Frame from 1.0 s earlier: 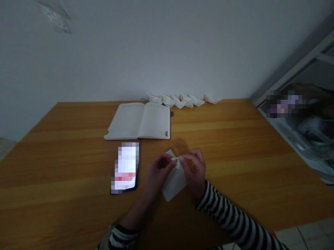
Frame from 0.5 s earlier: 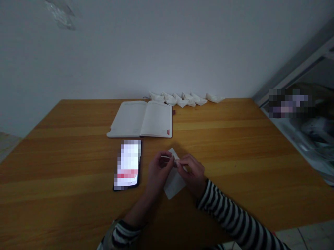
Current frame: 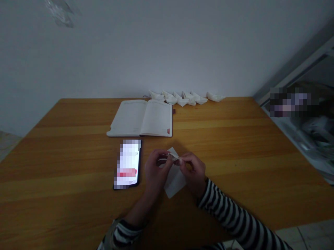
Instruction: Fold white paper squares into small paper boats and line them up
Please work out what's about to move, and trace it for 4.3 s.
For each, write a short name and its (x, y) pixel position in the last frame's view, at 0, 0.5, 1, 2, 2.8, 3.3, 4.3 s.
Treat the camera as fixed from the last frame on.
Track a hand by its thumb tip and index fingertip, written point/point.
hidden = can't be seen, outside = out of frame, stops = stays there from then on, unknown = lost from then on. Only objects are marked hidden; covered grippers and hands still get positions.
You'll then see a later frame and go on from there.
folded white paper boat: (175, 158) (173, 158) (174, 156) (177, 156) (174, 157) (180, 155) (179, 153)
left hand: (171, 156)/(169, 155) (170, 159)/(171, 155) (167, 156)/(169, 154) (175, 159)/(174, 159) (166, 150)/(168, 147) (173, 159)/(178, 153) (175, 162)/(179, 153)
right hand: (181, 161)/(180, 163) (180, 158)/(180, 159) (180, 155)/(180, 158) (187, 150)/(187, 159) (183, 153)/(179, 149) (183, 151)/(179, 147) (176, 159)/(173, 142)

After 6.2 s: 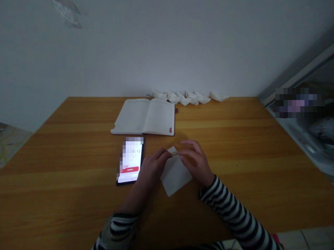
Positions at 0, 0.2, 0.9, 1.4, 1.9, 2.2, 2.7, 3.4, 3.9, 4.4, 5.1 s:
folded white paper boat: (175, 154) (176, 155) (175, 155) (177, 153) (180, 139) (184, 124) (183, 127) (175, 131) (166, 148) (171, 153) (177, 172)
left hand: (167, 160)/(172, 159) (171, 159)/(173, 160) (173, 159)/(176, 155) (173, 154)/(174, 151) (163, 148)/(162, 142) (162, 149)/(163, 143) (162, 149)/(163, 143) (165, 146)/(164, 144) (170, 151)/(169, 146) (167, 158)/(172, 148) (173, 171)/(175, 161)
right hand: (181, 158)/(178, 151) (181, 155)/(178, 156) (181, 157)/(177, 156) (180, 154)/(178, 152) (189, 142)/(187, 144) (191, 128)/(190, 129) (190, 130)/(188, 127) (180, 134)/(178, 132) (174, 153)/(169, 150) (179, 156)/(176, 150) (179, 167)/(176, 161)

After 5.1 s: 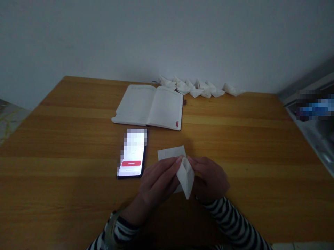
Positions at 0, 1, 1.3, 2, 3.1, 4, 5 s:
folded white paper boat: (186, 176) (184, 159) (176, 155) (178, 155) (178, 152) (174, 148) (191, 129)
left hand: (180, 173)/(185, 164) (176, 158)/(180, 152) (170, 154)/(176, 149) (171, 150)/(170, 144) (178, 155)/(177, 150) (175, 150)/(174, 144) (172, 151)/(174, 139)
right hand: (189, 170)/(185, 163) (180, 157)/(184, 155) (177, 164)/(178, 153) (181, 153)/(179, 153) (184, 157)/(175, 153) (179, 158)/(177, 146) (195, 135)/(193, 135)

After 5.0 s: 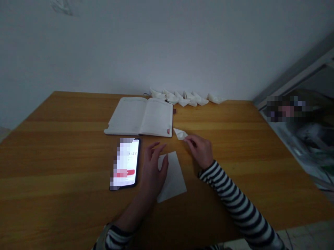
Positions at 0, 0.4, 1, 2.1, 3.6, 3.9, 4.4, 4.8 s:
folded white paper boat: (181, 135) (182, 123) stops
white paper square: (169, 177) (169, 177) (169, 177) (167, 170) (175, 149) (173, 151) stops
left hand: (165, 157)/(166, 145) (166, 157)/(167, 146) (160, 156)/(161, 147) (166, 158)/(165, 158) (169, 154)/(170, 154) (167, 152)/(163, 140) (165, 150)/(167, 147) (163, 149)/(166, 151)
right hand: (185, 140)/(184, 140) (185, 129)/(184, 129) (180, 158)/(180, 153) (177, 164)/(175, 154) (181, 155)/(178, 153) (177, 155)/(176, 155) (186, 149)/(182, 156) (184, 151)/(180, 158)

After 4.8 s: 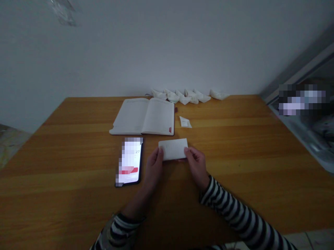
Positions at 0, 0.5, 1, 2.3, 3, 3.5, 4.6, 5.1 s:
white paper square: (173, 149) (175, 149) (173, 150) (173, 152) (174, 152) (174, 159) stops
left hand: (165, 147)/(168, 149) (166, 150)/(169, 148) (164, 149)/(167, 144) (161, 149)/(165, 145) (164, 151)/(163, 140) (171, 156)/(177, 148) (168, 154)/(173, 150) (170, 154)/(175, 151)
right hand: (185, 148)/(181, 155) (186, 147)/(190, 155) (185, 149)/(188, 156) (185, 151)/(189, 159) (186, 149)/(182, 147) (179, 156)/(176, 148) (180, 158)/(177, 157) (180, 157)/(177, 157)

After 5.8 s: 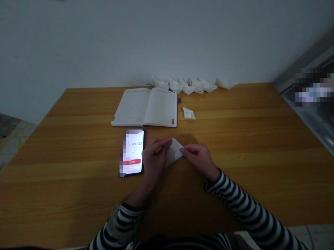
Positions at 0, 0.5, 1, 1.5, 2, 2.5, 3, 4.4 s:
white paper square: (173, 151) (181, 155) (183, 150) (182, 148) (180, 146) (181, 147) (181, 141) (185, 140)
left hand: (170, 144)/(172, 140) (175, 146)/(174, 140) (178, 147)/(179, 146) (174, 145)/(176, 141) (171, 144)/(173, 142) (172, 144)/(174, 143) (172, 142)/(174, 141) (172, 141)/(175, 139)
right hand: (180, 150)/(179, 155) (188, 142)/(186, 144) (193, 139)/(190, 139) (192, 142)/(188, 140) (183, 146)/(180, 143) (195, 137)/(191, 147) (186, 142)/(187, 155) (195, 137)/(197, 146)

